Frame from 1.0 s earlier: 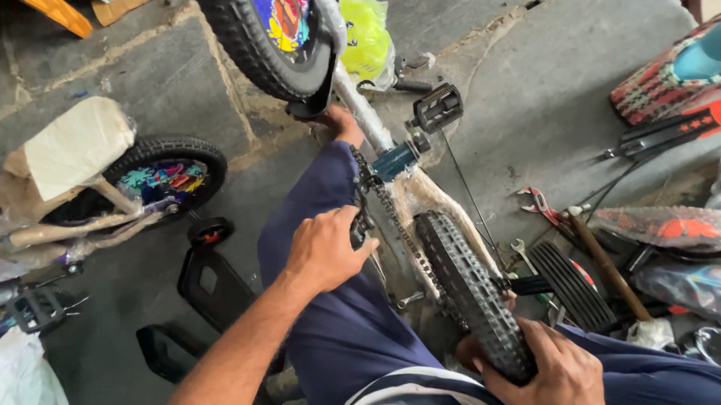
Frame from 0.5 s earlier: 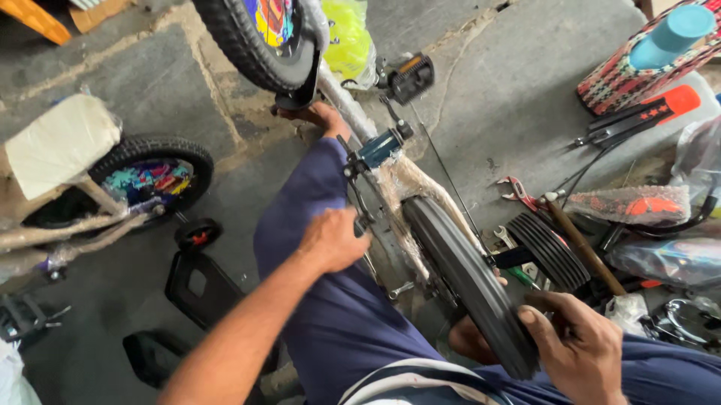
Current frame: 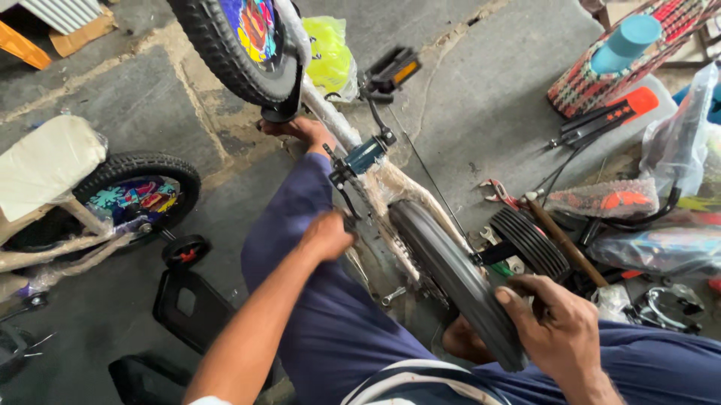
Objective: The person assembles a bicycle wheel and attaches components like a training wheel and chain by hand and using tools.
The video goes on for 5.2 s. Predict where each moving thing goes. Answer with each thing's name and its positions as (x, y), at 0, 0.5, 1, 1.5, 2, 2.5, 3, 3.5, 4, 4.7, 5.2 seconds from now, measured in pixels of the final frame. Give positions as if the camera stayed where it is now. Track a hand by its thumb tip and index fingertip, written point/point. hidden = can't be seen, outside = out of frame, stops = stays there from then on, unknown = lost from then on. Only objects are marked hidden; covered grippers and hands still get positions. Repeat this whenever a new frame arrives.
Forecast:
small white children's bicycle with teal crank housing: (365, 156) (362, 162) (366, 164) (364, 162) (374, 162) (376, 163) (374, 175) (366, 172) (360, 120) (367, 96) (382, 82)
left hand: (357, 234)/(344, 222) (300, 186)/(283, 152) (351, 245)/(336, 243) (294, 172)/(287, 151) (337, 200)/(322, 180) (295, 191)/(274, 164) (251, 21)/outside (239, 11)/(237, 9) outside outside (377, 110)/(362, 80)
right hand: (502, 291)/(513, 280) (505, 300)/(518, 286) (510, 297)/(520, 284) (516, 292)/(526, 281) (516, 295)/(527, 281) (490, 338)/(523, 289) (481, 336)/(521, 288) (486, 342)/(519, 304) (541, 212)/(551, 171) (510, 97)/(500, 79) (424, 215)/(422, 206)

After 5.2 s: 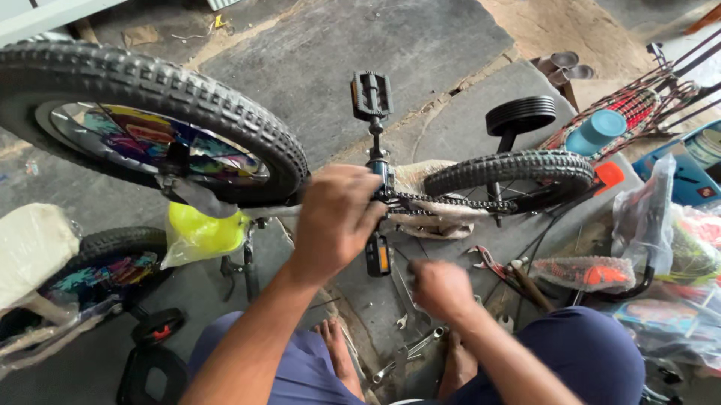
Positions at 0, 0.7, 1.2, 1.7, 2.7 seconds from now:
small white children's bicycle with teal crank housing: (380, 178) (388, 174) (381, 174) (387, 174) (402, 175)
left hand: (372, 205)/(357, 177) (386, 196)/(396, 179) (389, 205)/(393, 188) unknown
right hand: (415, 283)/(413, 272) (398, 324)/(399, 312) (374, 300)/(376, 291) (390, 317)/(389, 317) (492, 295)/(499, 287)

